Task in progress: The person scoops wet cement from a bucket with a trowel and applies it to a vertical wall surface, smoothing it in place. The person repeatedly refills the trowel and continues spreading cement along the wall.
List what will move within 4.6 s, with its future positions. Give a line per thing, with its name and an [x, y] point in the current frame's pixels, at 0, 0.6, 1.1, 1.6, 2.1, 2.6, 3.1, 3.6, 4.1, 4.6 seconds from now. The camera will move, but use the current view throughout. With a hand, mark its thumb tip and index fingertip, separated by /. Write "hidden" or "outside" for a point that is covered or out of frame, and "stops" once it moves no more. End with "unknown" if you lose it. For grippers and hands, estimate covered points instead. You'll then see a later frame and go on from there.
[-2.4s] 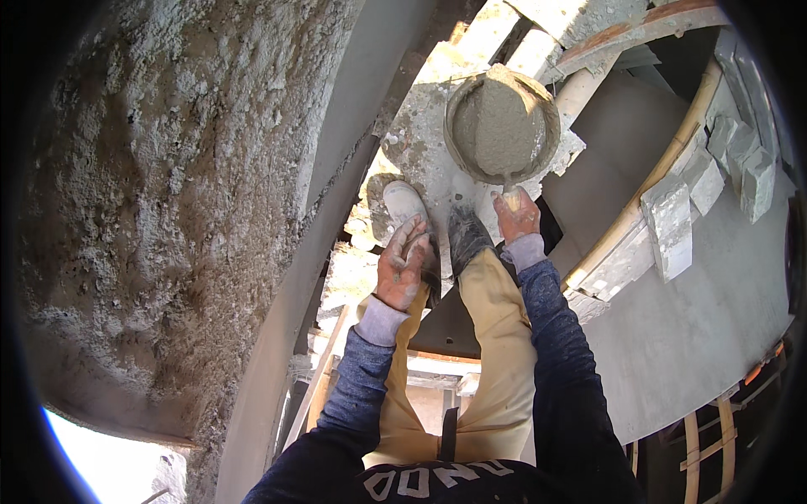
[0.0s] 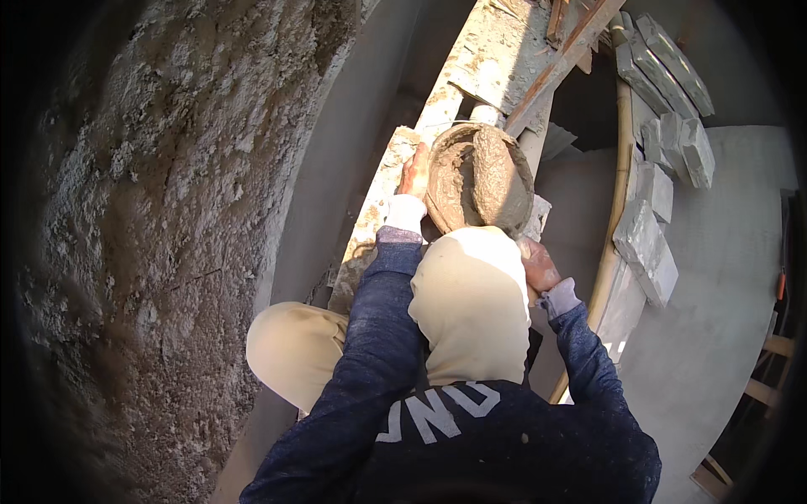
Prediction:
trowel with wooden handle: [499, 195] [490, 117] outside [533, 196] [488, 200] [507, 129] outside [533, 201] [492, 203] [524, 139]
cement bucket with wire handle: [479, 180] [456, 183] [456, 183] [497, 184] [485, 182] [472, 173] [446, 181] [506, 196] [490, 188] [480, 181]
left hand: [427, 151]/[426, 146] [343, 161]/[364, 164] [376, 157]/[386, 159] [458, 157]/[455, 158] [436, 153]/[434, 161] [421, 158]/[422, 160] [428, 162]/[426, 163] [464, 167]/[461, 166] [440, 157]/[435, 167] [426, 164]/[423, 162]
right hand: [508, 256]/[508, 253] [465, 161]/[465, 149] outside [536, 244]/[547, 232] [499, 262]/[502, 260] [493, 178]/[490, 170] outside [535, 251]/[547, 229] [504, 264]/[506, 260] [511, 194]/[502, 178]

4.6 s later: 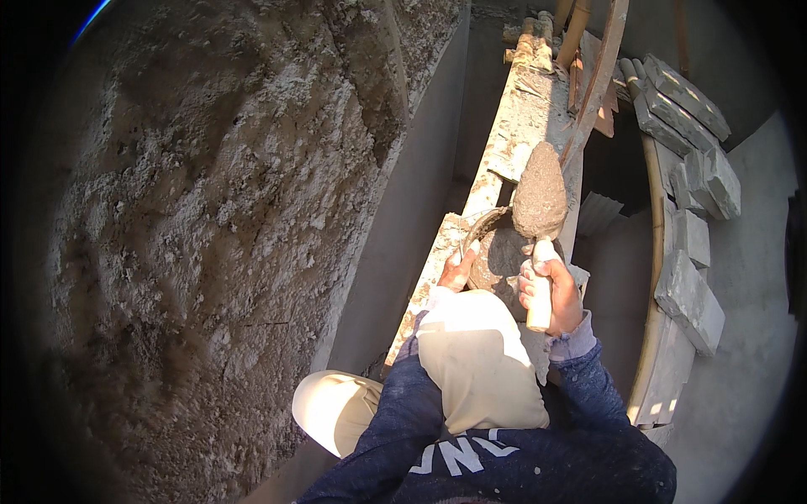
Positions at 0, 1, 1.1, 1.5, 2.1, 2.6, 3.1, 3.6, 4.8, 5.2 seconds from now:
trowel with wooden handle: [540, 214] [568, 264] [560, 272] [519, 280] [521, 239] [487, 61] outside [563, 268] [467, 209] [454, 152]
cement bucket with wire handle: [507, 256] [523, 262] [528, 265] [517, 258] [509, 257] [530, 250] [525, 256] [518, 262] [520, 251] [520, 251]
left hand: [467, 246]/[467, 245] [492, 250]/[487, 246] [502, 252]/[491, 246] [490, 245]/[488, 243] [479, 251]/[478, 245] [460, 266]/[457, 258] [463, 271]/[460, 265] [494, 254]/[493, 245] [394, 251]/[402, 252] [348, 289]/[356, 289]
right hand: [533, 263]/[525, 251] [572, 309]/[581, 288] [565, 319]/[575, 298] [536, 336]/[536, 331] [531, 291]/[526, 284] [431, 74]/[455, 77] [319, 34]/[342, 10] [576, 317]/[584, 294] [463, 260]/[464, 254] [415, 178]/[428, 176]

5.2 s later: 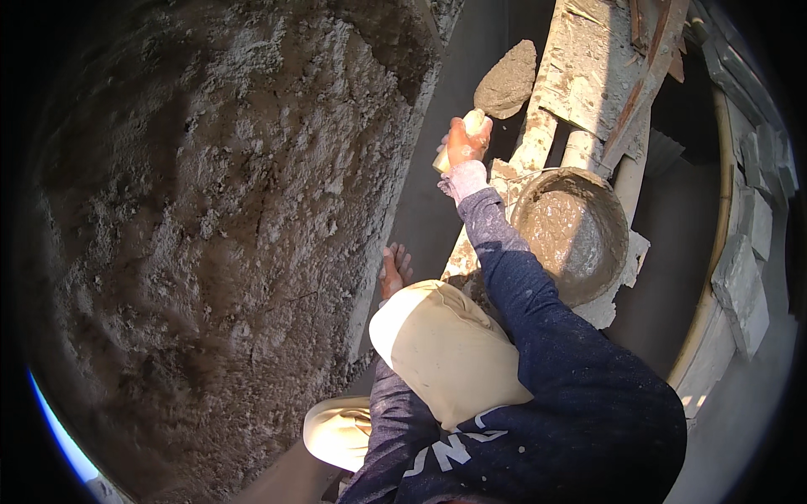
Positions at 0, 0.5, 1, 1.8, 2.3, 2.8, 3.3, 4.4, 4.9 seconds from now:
trowel with wooden handle: [499, 91] [490, 34] [631, 239] [578, 264] [542, 165] [327, 56] [435, 160] [450, 65] [651, 224]
left hand: [383, 250]/[394, 245] [475, 225]/[473, 217] [541, 218]/[543, 207] [531, 213]/[531, 205] [405, 207]/[422, 195] [378, 226]/[381, 217] [90, 353]/[73, 351] [107, 315]/[82, 318] [309, 265]/[279, 231]
right hand: [453, 123]/[470, 119] [456, 82]/[468, 68] [648, 305]/[656, 269] [580, 329]/[583, 317] [525, 237]/[525, 216] [308, 119]/[345, 84] [425, 170]/[429, 173] [433, 98]/[438, 96] [623, 291]/[642, 266]

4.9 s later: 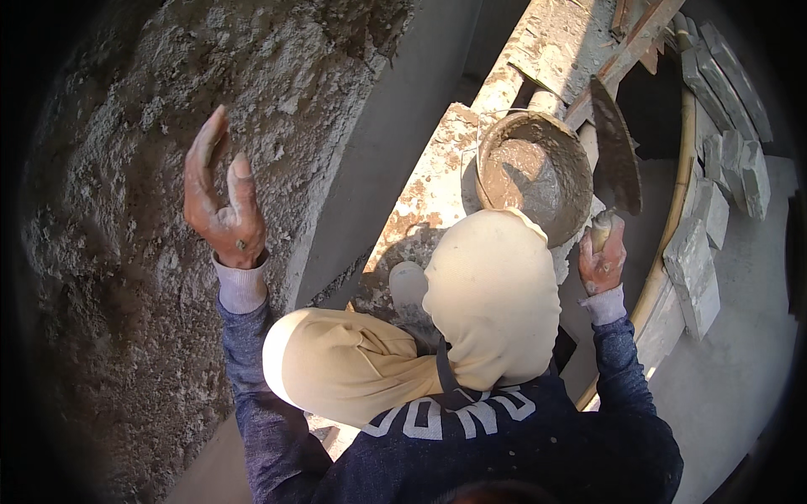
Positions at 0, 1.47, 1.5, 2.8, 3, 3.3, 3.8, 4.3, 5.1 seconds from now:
trowel with wooden handle: [617, 170] [559, 141] [563, 145] [539, 171] [546, 212] [584, 189] [503, 224] [505, 200] [513, 99]
cement bucket with wire handle: [533, 179] [530, 184] [534, 185] [523, 177] [534, 175] [503, 187] [502, 188] [481, 182] [323, 236]
left hand: [250, 159]/[221, 121] [504, 194]/[493, 178] [506, 195]/[495, 177] [502, 187]/[490, 165] [504, 186]/[486, 164] [499, 187]/[490, 146] [468, 203]/[457, 159] [444, 199]/[439, 163] [306, 292]/[282, 262]
right hand: [587, 234]/[607, 210] [613, 185]/[607, 162] [612, 186]/[609, 168] [576, 236]/[573, 207] [583, 259]/[581, 230] [608, 252]/[612, 231] [519, 271]/[522, 253] [521, 267]/[518, 246] [477, 151]/[484, 139]

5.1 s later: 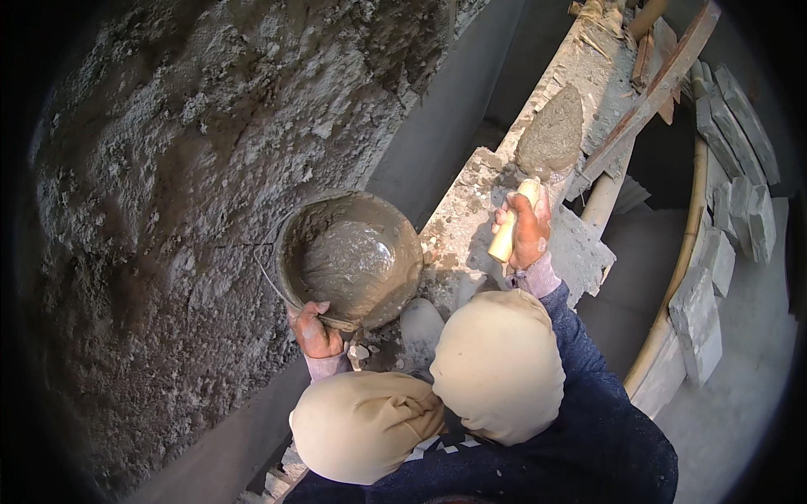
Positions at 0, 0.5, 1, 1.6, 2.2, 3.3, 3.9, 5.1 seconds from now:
trowel with wooden handle: [545, 149] [430, 66] [404, 217] [393, 263] [478, 173] [419, 148] [408, 124] [426, 85]
cement bucket with wire handle: [348, 260] [332, 303] [359, 264] [371, 248] [352, 270] [310, 342] [316, 346] [328, 341]
left hand: [321, 312]/[300, 280] [318, 350]/[296, 329] [338, 305]/[315, 276] [349, 283]/[328, 253] [329, 314]/[307, 284] [300, 387]/[297, 388] [306, 393]/[302, 392] [311, 386]/[299, 377]
right hand: [506, 196]/[513, 185] [393, 120]/[409, 107] [469, 254]/[450, 224] [449, 305]/[430, 278] [501, 249]/[491, 230] [385, 159]/[392, 161] [389, 144]/[393, 145] [399, 100]/[408, 101]

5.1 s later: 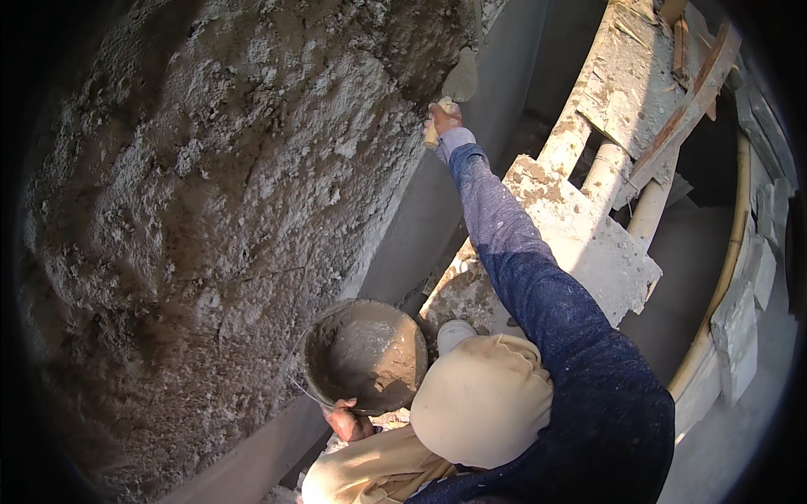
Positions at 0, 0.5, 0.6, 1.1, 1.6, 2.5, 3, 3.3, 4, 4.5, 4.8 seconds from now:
trowel with wooden handle: [458, 86] [432, 71] [435, 61] [590, 72] [497, 2] [467, 301] [473, 236] [626, 140] outside [607, 412] outside
cement bucket with wire handle: [364, 357] [361, 358] [360, 354] [358, 355] [363, 354] [434, 271] [414, 240] [361, 274] [251, 429] hidden hidden
left hand: [346, 401]/[335, 391] [345, 400]/[330, 390] [343, 396]/[334, 394] [343, 398]/[340, 396] [356, 402]/[347, 396] [401, 301]/[383, 256] [376, 279]/[361, 240] [311, 330]/[297, 286] [217, 489]/[193, 438] unknown
right hand: [431, 104]/[440, 104] [406, 99]/[415, 97] [412, 91]/[417, 90] [531, 78]/[546, 80] [487, 88]/[490, 75] [507, 341]/[499, 327] [538, 315]/[521, 289] [639, 317]/[621, 280] [215, 147]/[364, 88] outside/[646, 502] unknown

